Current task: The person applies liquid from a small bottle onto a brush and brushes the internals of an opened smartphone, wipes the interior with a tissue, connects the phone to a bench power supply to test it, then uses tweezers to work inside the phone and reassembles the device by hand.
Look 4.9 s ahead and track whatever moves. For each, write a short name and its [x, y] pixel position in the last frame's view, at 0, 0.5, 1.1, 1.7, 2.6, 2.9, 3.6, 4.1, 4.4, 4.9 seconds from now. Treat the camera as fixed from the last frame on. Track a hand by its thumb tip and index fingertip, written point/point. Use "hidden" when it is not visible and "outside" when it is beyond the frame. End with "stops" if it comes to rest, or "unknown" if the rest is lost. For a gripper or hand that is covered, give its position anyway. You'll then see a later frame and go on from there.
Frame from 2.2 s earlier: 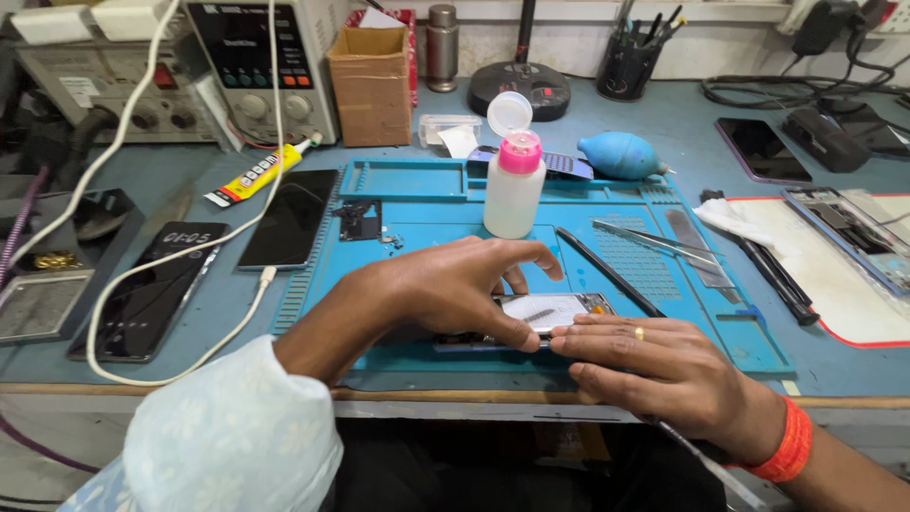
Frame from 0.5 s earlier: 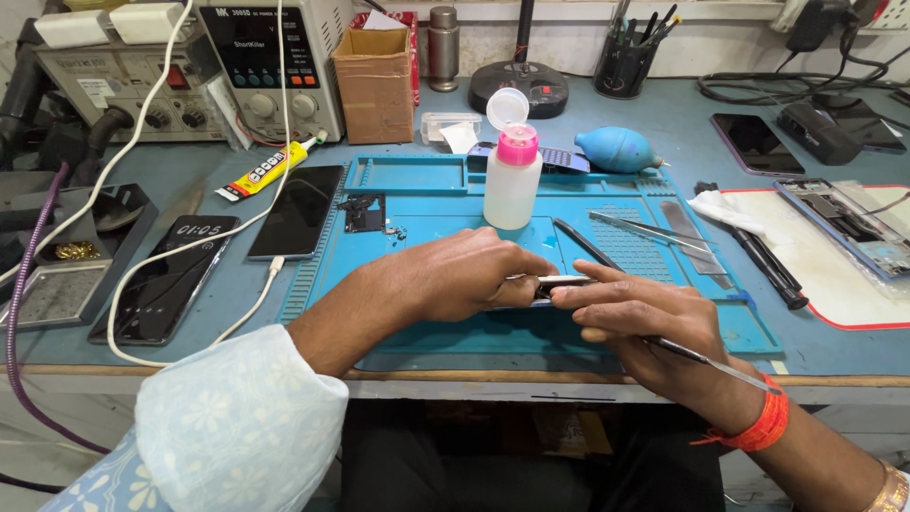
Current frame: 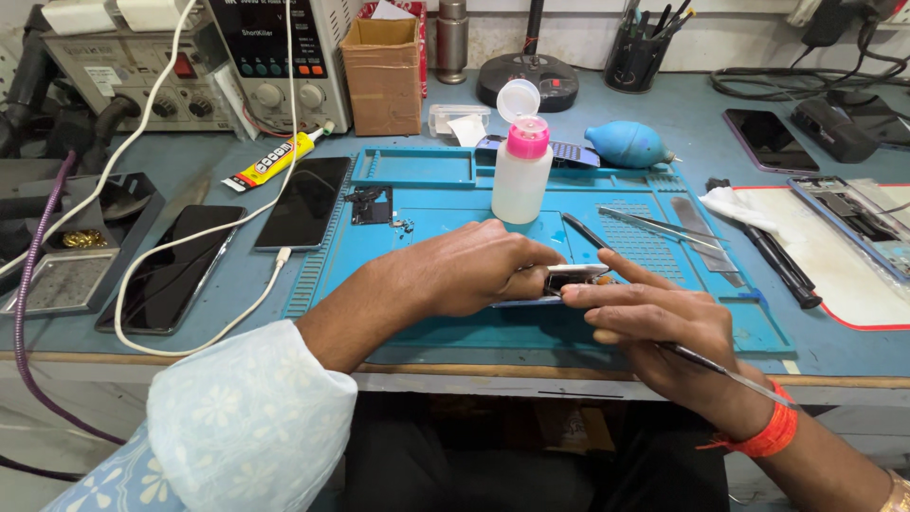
opened smartphone: [529, 293] [513, 329] [513, 329] [517, 325] [503, 320] [504, 320] [516, 309] [499, 305] stops
silver phone battery: [569, 270] [546, 266] [538, 267] [521, 257] stops
thin metal pry tool: [718, 370] [714, 305] [667, 281] stops
white tissue: [737, 208] [737, 208] [735, 202] [655, 254] [560, 362] [563, 357] [616, 273] [581, 281] [575, 283] [567, 270]
left hand: [538, 283]/[560, 264] [528, 250]/[535, 243] [517, 253]/[521, 218] [480, 379]/[486, 252] [478, 379]/[460, 224] [476, 380]/[457, 223] [484, 363]/[480, 225] [486, 359]/[475, 224] [486, 359]/[470, 220] [485, 354]/[467, 218]
right hand: [593, 320]/[591, 315] [648, 303]/[647, 280] [723, 216]/[746, 192] [658, 263]/[648, 270] [571, 390]/[549, 354] [571, 387]/[556, 355] [629, 280]/[633, 261] [533, 362]/[516, 286] [516, 367]/[503, 284] [526, 373]/[524, 285]

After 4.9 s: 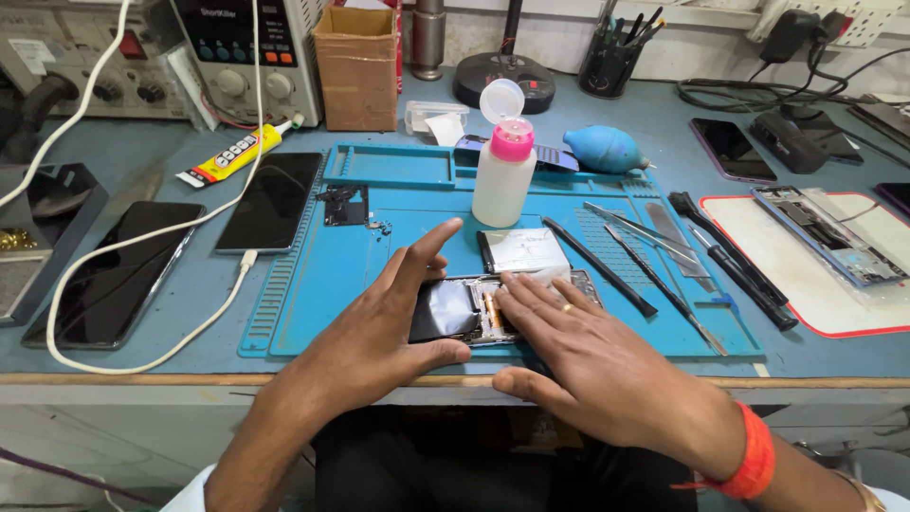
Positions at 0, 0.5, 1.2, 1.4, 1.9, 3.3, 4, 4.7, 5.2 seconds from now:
opened smartphone: [486, 311] [496, 312] [493, 314] [486, 313] [500, 314] [482, 314] [504, 314] [499, 315] [507, 317]
white tissue: [555, 276] [571, 309] [540, 303] [524, 319] [579, 323] [508, 335] [638, 302] [576, 356] [748, 291]
left hand: [469, 363]/[452, 220] [472, 362]/[451, 226] [470, 362]/[455, 222] [472, 365]/[453, 219] [471, 362]/[450, 222] [469, 361]/[453, 225] [470, 356]/[458, 230] [470, 358]/[462, 237] [474, 357]/[467, 245]
right hand: [510, 381]/[508, 290] [569, 311]/[558, 301] [528, 300]/[534, 270] [510, 325]/[514, 292] [555, 306]/[549, 274] [502, 353]/[501, 317] [678, 300]/[699, 270] [591, 359]/[597, 343] [791, 237]/[809, 227]

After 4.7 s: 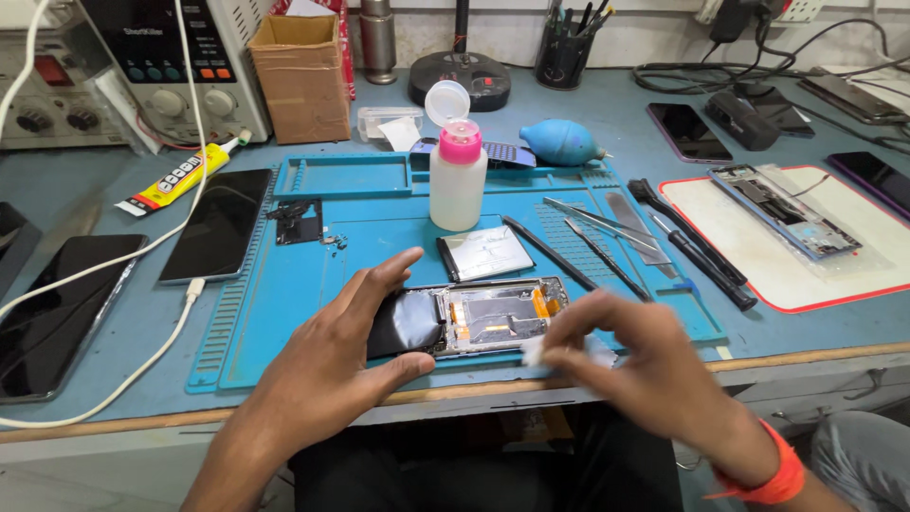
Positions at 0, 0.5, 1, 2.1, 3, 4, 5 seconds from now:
opened smartphone: [464, 319] [474, 319] [474, 317] [467, 317] [469, 324] [446, 331] [444, 330]
silver phone battery: [485, 255] [485, 255] [485, 255] [485, 254] [602, 258] [808, 331] [846, 297]
white tissue: [547, 351] [711, 270] [693, 156] stops
left hand: [434, 367]/[416, 243] [437, 365]/[423, 251] [435, 366]/[424, 254] [435, 364]/[425, 254] [434, 362]/[418, 257] [388, 365]/[379, 274] [396, 361]/[388, 277]
right hand: [558, 355]/[562, 338] [743, 216]/[759, 205] [643, 201]/[646, 165] [495, 281]/[474, 229] [626, 235]/[577, 235] [789, 409]/[802, 324] [869, 295]/[850, 278]

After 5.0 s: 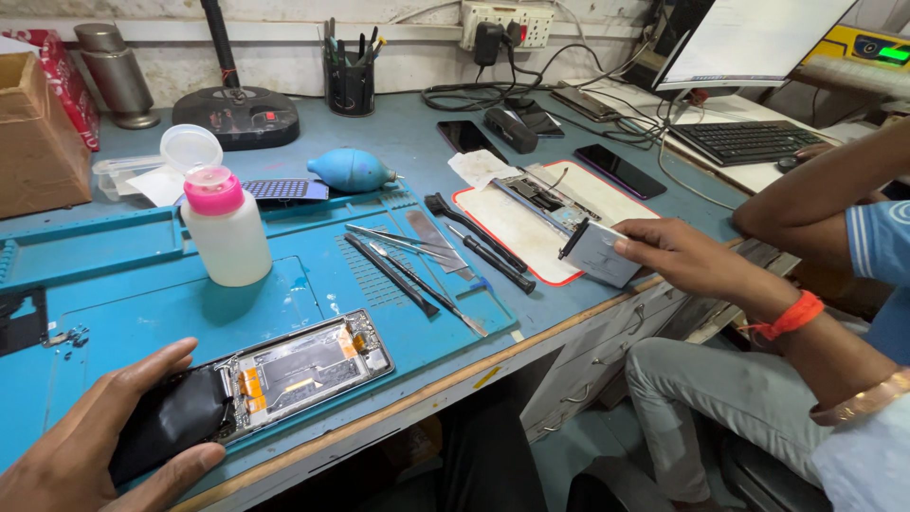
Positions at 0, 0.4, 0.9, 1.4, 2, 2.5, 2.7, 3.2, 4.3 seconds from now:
silver phone battery: [603, 253] [594, 265] [581, 282] [552, 239] [297, 323] [311, 336] [319, 336] [501, 187] [483, 210]
left hand: [213, 446]/[182, 350] [210, 449]/[178, 350] [219, 448]/[188, 343] [230, 423]/[181, 328] [300, 360]/[293, 329] [304, 366]/[307, 334] [315, 374]/[313, 346] [181, 341]/[214, 328] [192, 286]/[146, 219]
right hand: [617, 247]/[605, 237] [696, 236]/[681, 196] [588, 330]/[566, 269] [571, 227]/[550, 210] [343, 318]/[324, 314] [361, 320]/[331, 328] [360, 325]/[330, 334] [511, 173]/[510, 154] [228, 256]/[229, 194]

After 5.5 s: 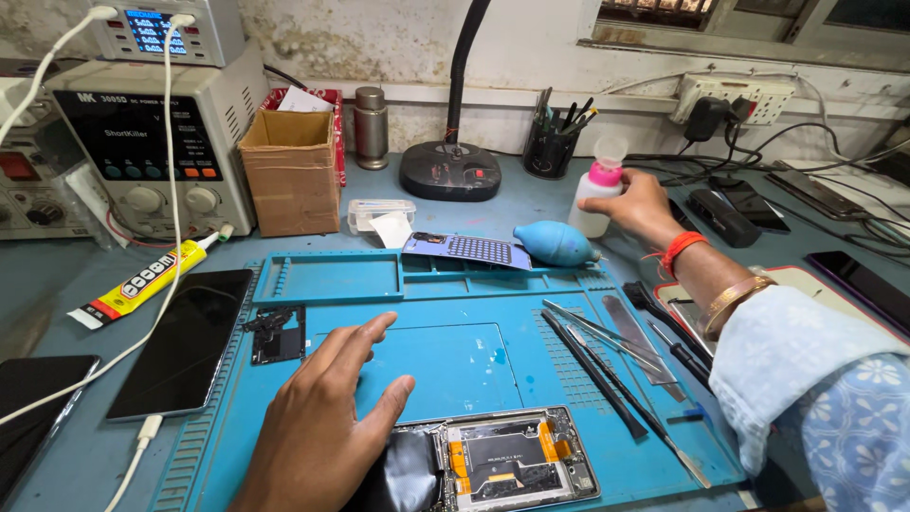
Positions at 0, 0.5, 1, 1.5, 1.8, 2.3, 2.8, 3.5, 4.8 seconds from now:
opened smartphone: [469, 462] [469, 462] [469, 462] [475, 464] [466, 466] [414, 466] [411, 468] [411, 471] [393, 426]
white tissue: [688, 264] [688, 264] [689, 249] [480, 321] [475, 335] [509, 395] [483, 365] [460, 342] hidden
left hand: [412, 388]/[388, 311] [405, 388]/[383, 318] [417, 389]/[398, 312] outside/[477, 386] outside/[463, 402] outside/[407, 406] outside/[393, 424] outside/[386, 442] [371, 510]/[288, 422]
right hand: [572, 202]/[602, 174] [588, 217]/[610, 170] [674, 242]/[688, 233] [469, 301]/[466, 292] [495, 332]/[486, 325] [539, 397]/[525, 396] [494, 349]/[488, 343] [488, 339]/[476, 333] [520, 447]/[485, 431]

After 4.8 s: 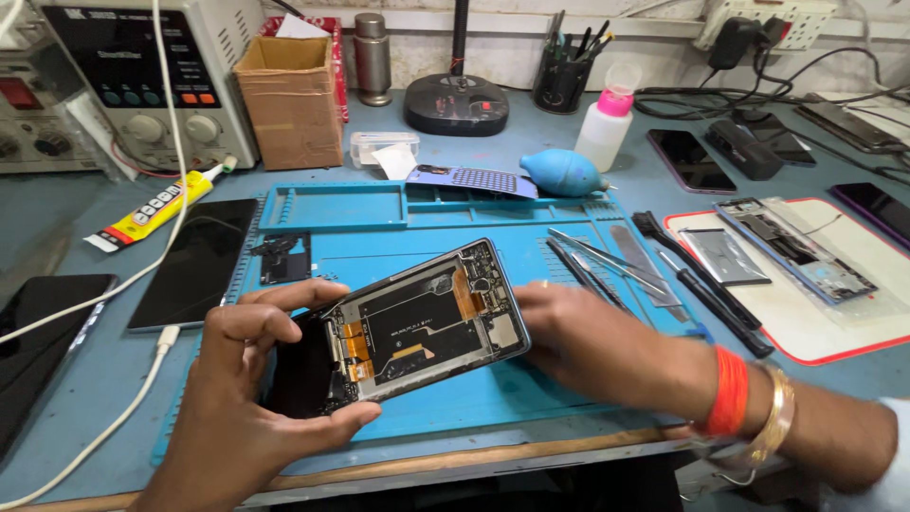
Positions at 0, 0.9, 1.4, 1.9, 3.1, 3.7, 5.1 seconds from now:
opened smartphone: [395, 334] [392, 333] [467, 369] [474, 376] [471, 370] [470, 369] [477, 372]
thin metal pry tool: [611, 292] [611, 292] [611, 292] [650, 317] [694, 319] [691, 318] hidden
white tissue: hidden [605, 383] [676, 258] [667, 323] [706, 295] [593, 210] [617, 198]
black spudger: [580, 274] [580, 274] [580, 274] [599, 275] [669, 283] [663, 282] hidden
metal tweezers: [607, 262] [607, 262] [607, 262] [595, 257] [658, 247] hidden hidden
left hand: [376, 410]/[294, 326] [371, 411]/[292, 323] [454, 419]/[434, 331] [460, 421]/[447, 339] [467, 418]/[447, 337] [471, 416]/[452, 336] [475, 423]/[456, 333]
right hand: [519, 360]/[485, 344] [652, 412]/[639, 396] [697, 238]/[687, 223] [584, 288]/[613, 258] [658, 261]/[696, 272] [601, 206]/[594, 193] [564, 294]/[555, 266]

